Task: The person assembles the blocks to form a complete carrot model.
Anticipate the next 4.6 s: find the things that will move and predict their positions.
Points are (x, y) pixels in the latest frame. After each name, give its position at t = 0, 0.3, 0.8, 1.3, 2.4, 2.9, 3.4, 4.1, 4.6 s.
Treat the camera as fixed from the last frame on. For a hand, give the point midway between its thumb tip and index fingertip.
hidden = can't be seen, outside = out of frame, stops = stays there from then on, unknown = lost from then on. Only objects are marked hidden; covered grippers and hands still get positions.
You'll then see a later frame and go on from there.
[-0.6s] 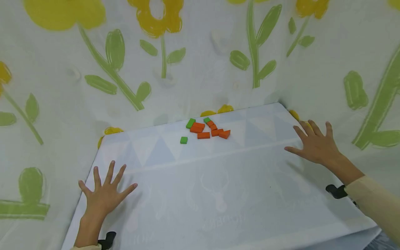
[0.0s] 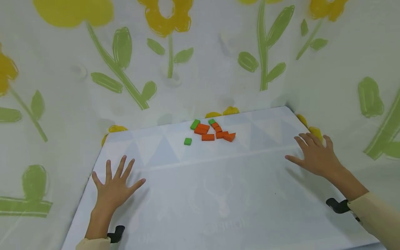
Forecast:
orange rectangular block: (208, 138) (208, 138) (208, 138) (208, 138) (199, 163) (198, 169) stops
orange rectangular block: (222, 135) (222, 135) (222, 135) (222, 135) (220, 134) (221, 134) (205, 155) (205, 167) (205, 168)
left hand: (136, 170) (156, 161) (187, 146) (207, 140) (198, 164) (196, 170) stops
right hand: (291, 148) (273, 145) (243, 136) (226, 135) (222, 134) (221, 136) (205, 157) (203, 169) (204, 164)

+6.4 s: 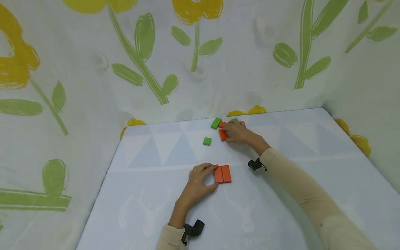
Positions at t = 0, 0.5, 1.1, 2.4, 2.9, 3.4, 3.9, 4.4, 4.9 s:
orange rectangular block: (223, 135) (231, 136) (238, 155) (235, 175) stops
orange square block: (242, 131) (242, 131) (242, 131) (242, 131) (242, 131) (242, 131) (242, 131) (237, 146) (232, 174)
right hand: (223, 135) (230, 137) (237, 157) (234, 176) (238, 152) (242, 131) (243, 134) (237, 148) (229, 178)

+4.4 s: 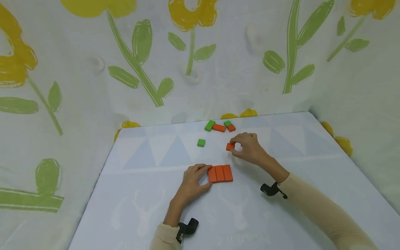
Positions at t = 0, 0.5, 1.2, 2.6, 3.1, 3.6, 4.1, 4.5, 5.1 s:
orange square block: (230, 147) (225, 173) (217, 187) stops
orange square block: (231, 128) (231, 128) (231, 128) (231, 128) (231, 128) (230, 137) (229, 160) (228, 177) (227, 184)
right hand: (230, 148) (223, 177) (217, 188) (233, 130) (232, 131) (231, 139) (231, 162) (229, 177) (229, 187)

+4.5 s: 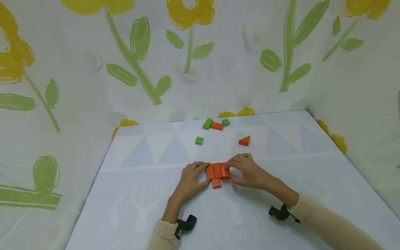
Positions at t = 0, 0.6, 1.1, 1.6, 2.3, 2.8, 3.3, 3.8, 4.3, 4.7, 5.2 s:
orange square block: (226, 174) (225, 181) stops
orange rectangular block: (217, 126) (217, 126) (217, 126) (217, 126) (217, 126) (217, 126) (220, 132) (224, 160) (224, 182) (223, 189) (223, 191)
right hand: (227, 174) (227, 184) (226, 185) (229, 168) (224, 130) (220, 129) (223, 134) (228, 163) (229, 183) (228, 191) (227, 192)

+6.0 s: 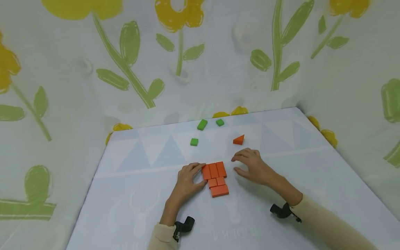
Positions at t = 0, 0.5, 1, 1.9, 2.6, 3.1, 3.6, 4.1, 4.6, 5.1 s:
orange triangular block: (239, 140) (240, 140) (241, 141) (238, 146) (227, 180) (222, 193) (221, 196) stops
right hand: (232, 167) (241, 140) (240, 142) (238, 148) (229, 183) (223, 196) (221, 199) (222, 192) (218, 151) (207, 123)

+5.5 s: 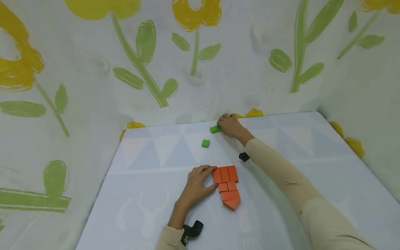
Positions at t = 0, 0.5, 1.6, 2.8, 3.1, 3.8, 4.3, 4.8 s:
green rectangular block: (216, 129) (221, 142) (222, 161) stops
green square block: (206, 143) (206, 143) (206, 143) (206, 143) (206, 143) (208, 153) (211, 158) (211, 158)
right hand: (219, 126) (224, 142) (225, 162) (213, 141) (206, 142) (207, 154) (210, 159) (214, 154)

